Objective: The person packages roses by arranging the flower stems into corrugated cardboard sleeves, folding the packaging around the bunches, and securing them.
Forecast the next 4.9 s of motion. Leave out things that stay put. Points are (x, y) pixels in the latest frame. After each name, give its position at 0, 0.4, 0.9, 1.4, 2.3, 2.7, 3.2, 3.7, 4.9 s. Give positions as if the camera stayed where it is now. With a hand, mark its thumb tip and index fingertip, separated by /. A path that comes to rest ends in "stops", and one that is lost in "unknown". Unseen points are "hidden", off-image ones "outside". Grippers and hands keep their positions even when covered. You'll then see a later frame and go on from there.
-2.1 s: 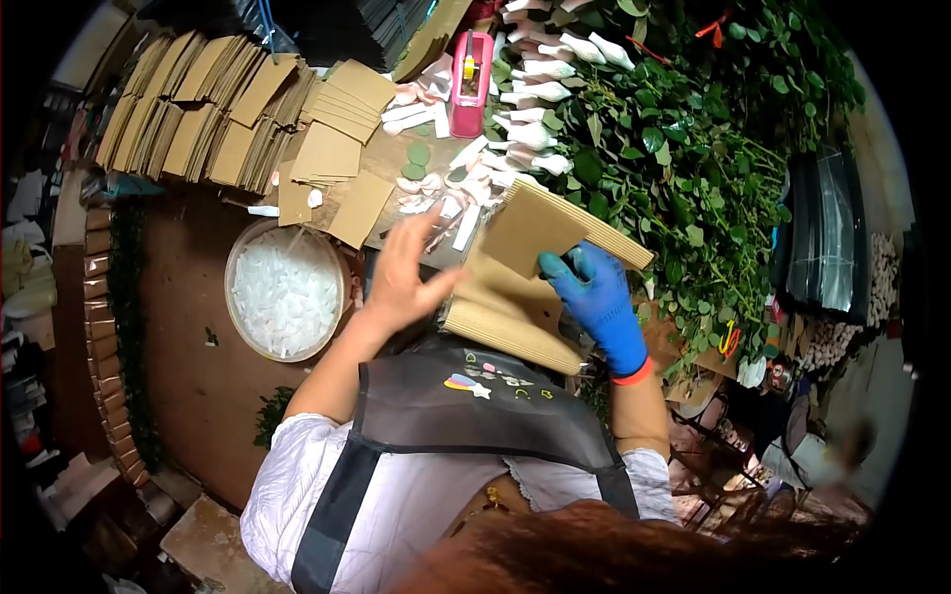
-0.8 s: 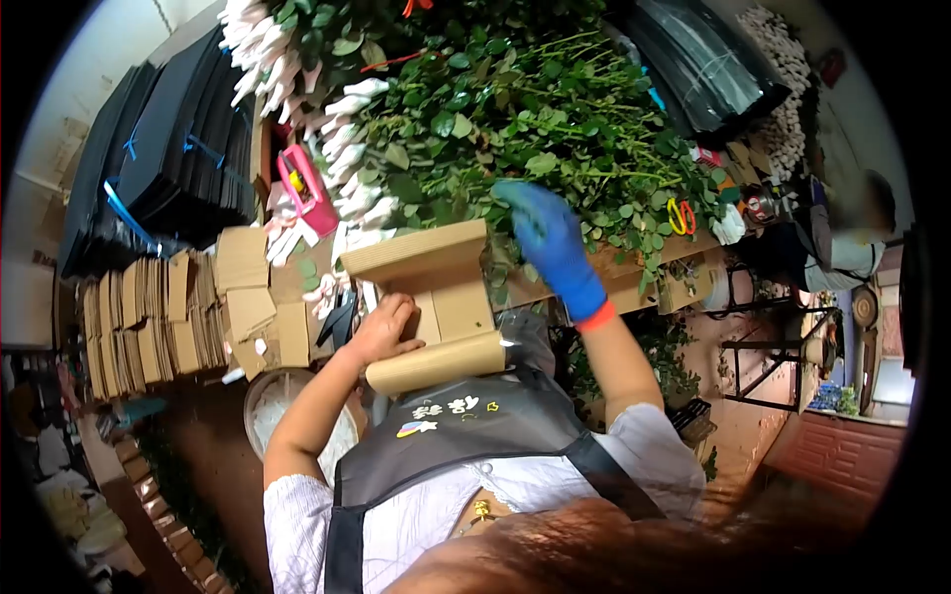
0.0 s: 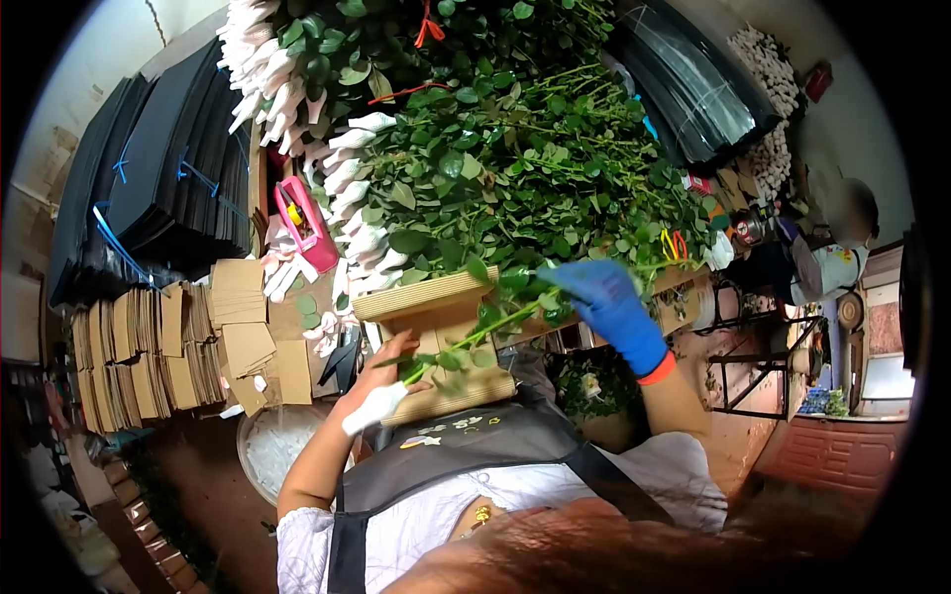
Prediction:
long-stemmed pink rose: (468, 342) (498, 353) (498, 353) (498, 353) hidden hidden hidden hidden hidden
long-stemmed pink rose: hidden hidden (491, 96) (518, 175) (503, 344) hidden hidden hidden hidden
long-stemmed pink rose: hidden hidden hidden hidden (473, 188) (481, 327) (515, 331) hidden hidden
long-stemmed pink rose: hidden hidden hidden hidden hidden hidden (484, 153) (501, 136) (509, 331)
left hand: (427, 390)/(411, 337) (425, 385)/(425, 366) (426, 383)/(430, 370) (425, 384)/(428, 368) (421, 370)/(423, 357) (420, 368)/(411, 336) (424, 367)/(418, 335) (418, 350)/(415, 337) (418, 348)/(419, 327)
right hand: (572, 288)/(544, 274) (555, 312)/(547, 294) (560, 114)/(556, 95) (611, 188)/(604, 173) (519, 197)/(514, 180) (582, 286)/(563, 270) (525, 164)/(521, 151) (616, 143)/(613, 127) (460, 154)/(456, 133)

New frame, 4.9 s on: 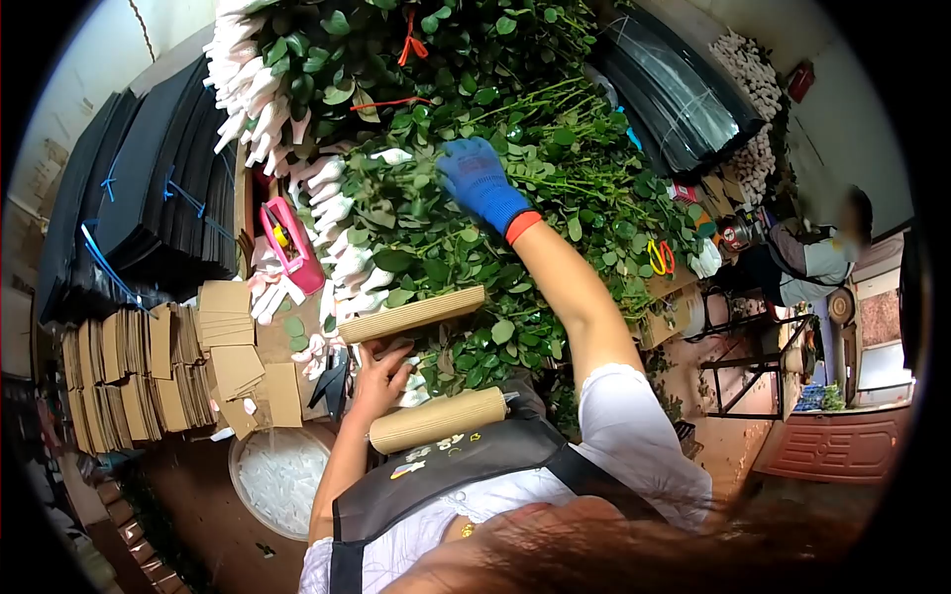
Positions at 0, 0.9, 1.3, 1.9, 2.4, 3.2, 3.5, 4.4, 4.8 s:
long-stemmed pink rose: (473, 163) (486, 166) (488, 155) (499, 333) hidden hidden hidden hidden hidden
long-stemmed pink rose: hidden hidden hidden (493, 129) (481, 329) hidden hidden hidden hidden
white mesh bud sleeves: hidden hidden hidden hidden hidden (382, 367) (389, 367) (354, 389) (328, 399)
left hand: (407, 369)/(407, 348) (410, 369)/(395, 343) (409, 370)/(396, 348) (409, 370)/(395, 347) (405, 369)/(396, 352) (352, 351)/(356, 359) (377, 354)/(368, 357) (368, 378)/(361, 389) (341, 390)/(344, 397)
right hand: (444, 172)/(439, 152) (523, 190)/(523, 161) (548, 187)/(537, 175) (554, 126)/(539, 104) (564, 302)/(553, 284) (439, 340)/(442, 321) (437, 341)/(442, 322) (438, 373)/(441, 331) (439, 371)/(447, 335)

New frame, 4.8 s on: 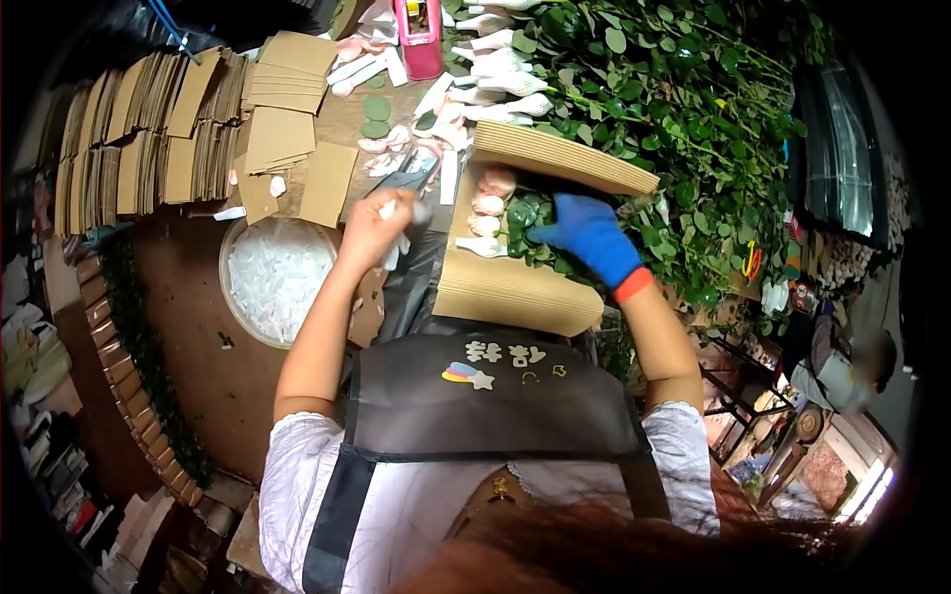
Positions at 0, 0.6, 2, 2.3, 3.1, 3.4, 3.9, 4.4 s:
large corrugated cardboard sheet: hidden hidden hidden hidden hidden hidden outside (319, 19)
white mesh bud sleeves: (389, 209) (446, 232) hidden hidden hidden hidden hidden hidden
left hand: (412, 205)/(410, 214) (464, 231)/(463, 244) (493, 220)/(477, 195) (492, 217)/(476, 188) (495, 205)/(485, 187) (494, 203)/(483, 180) outside (283, 36)/(292, 21)
right hand: (533, 234)/(557, 201) (511, 254)/(520, 247) (512, 229)/(519, 218) (513, 203)/(524, 195) (519, 204)/(520, 188) (506, 200)/(509, 178) (558, 232)/(554, 192) (582, 243)/(560, 186)

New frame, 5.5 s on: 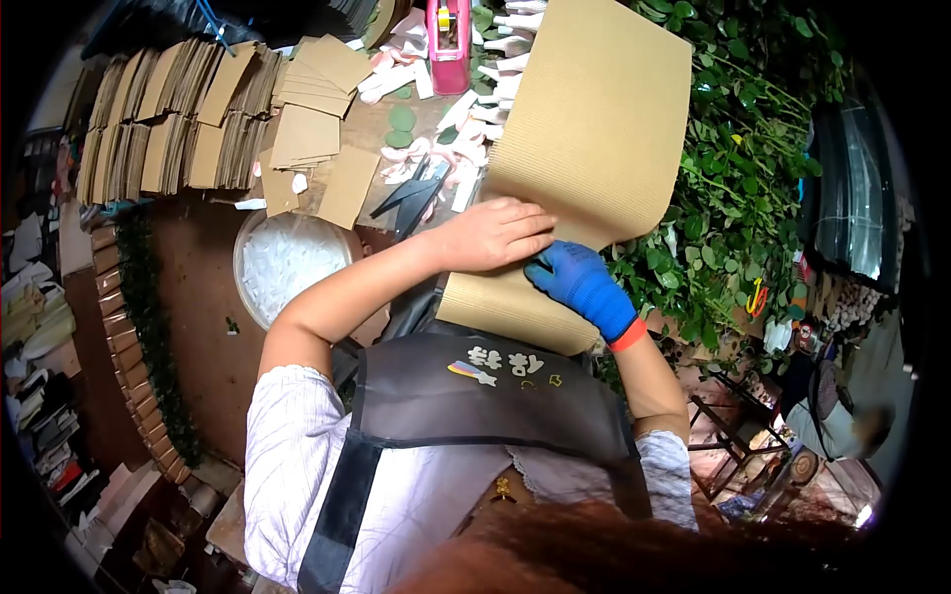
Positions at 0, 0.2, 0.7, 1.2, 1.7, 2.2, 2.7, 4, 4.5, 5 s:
small brown cardboard card: (348, 186) (348, 186) (348, 186) (312, 192) (524, 239) (520, 247) (536, 228) stops
large corrugated cardboard sheet: (582, 156) (586, 145) (581, 126) (590, 122) (581, 136) (579, 134) (594, 140) (576, 160) stops
long-stemmed pink rose: hidden hidden hidden hidden hidden hidden hidden hidden (722, 182) (783, 176)
left hand: (520, 246)/(541, 226) (519, 254)/(542, 215) (525, 259)/(534, 220) (522, 238)/(546, 213) (507, 256)/(525, 226) (505, 248)/(510, 239) (512, 254)/(515, 241) (497, 279)/(507, 253) stops
right hand: (532, 268)/(529, 257) (530, 282)/(525, 266) (464, 199)/(457, 147) (347, 210)/(330, 202) (535, 239)/(542, 253) (534, 247)/(552, 255) (667, 151)/(690, 113) (694, 281)/(694, 261) (736, 201)/(741, 187) (812, 290)/(818, 271)

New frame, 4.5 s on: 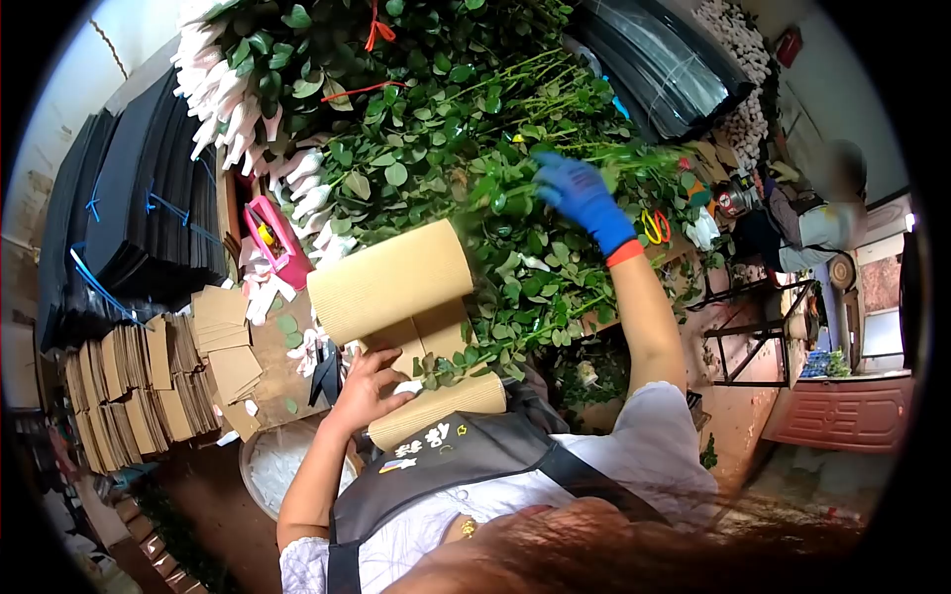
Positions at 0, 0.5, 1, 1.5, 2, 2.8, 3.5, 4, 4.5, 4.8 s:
long-stemmed pink rose: (505, 193) (482, 164) (499, 335) (501, 338) (501, 338) hidden hidden hidden hidden hidden
long-stemmed pink rose: hidden hidden hidden (432, 126) (437, 137) (493, 329) hidden hidden hidden hidden
bunch of leafy roses: hidden hidden hidden hidden hidden (432, 156) (438, 151) (424, 100) (425, 161) (425, 161)
left hand: (407, 397)/(404, 382) (408, 398)/(405, 380) (407, 399)/(402, 367) (403, 384)/(401, 362) (403, 382)/(400, 368) (403, 379)/(398, 346) stops
right hand: (540, 189)/(535, 175) (627, 190)/(617, 171) (558, 286)/(544, 271) (466, 127)/(461, 120) (577, 155)/(563, 136) (444, 129)/(416, 122) (468, 129)/(450, 108) (504, 67)/(485, 52) (515, 206)/(502, 192) (483, 155)/(477, 144)

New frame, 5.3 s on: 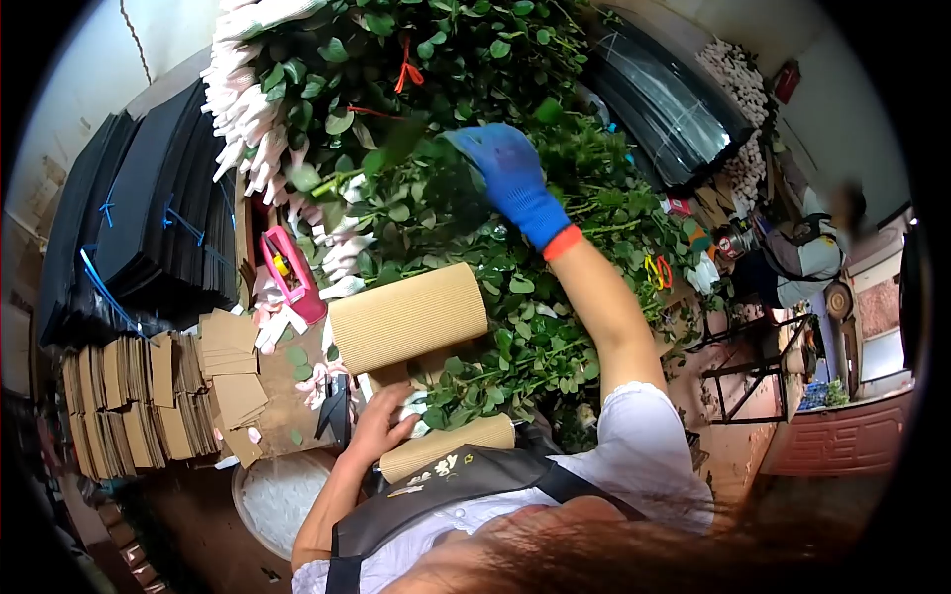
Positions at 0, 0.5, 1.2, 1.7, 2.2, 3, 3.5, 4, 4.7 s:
long-stemmed pink rose: (416, 148) (495, 297) (508, 370) hidden hidden hidden hidden hidden hidden
long-stemmed pink rose: hidden hidden (499, 226) (467, 142) (509, 352) (495, 355) hidden hidden hidden
long-stemmed pink rose: hidden hidden hidden hidden hidden (458, 132) (465, 366) hidden hidden
left hand: (417, 418)/(412, 389) (409, 402)/(407, 397) (411, 404)/(405, 395) (410, 403)/(404, 395) (410, 401)/(389, 371) (409, 401)/(394, 378) (408, 401)/(394, 380) (403, 392)/(381, 376) (383, 384)/(379, 397)
right hand: (475, 152)/(455, 133) (586, 251)/(567, 234) (606, 221)/(604, 200) (539, 142)/(542, 129) (567, 332)/(563, 317) (546, 144)/(535, 125) (540, 325)/(504, 320) (443, 375)/(450, 357) (444, 377)/(447, 355)

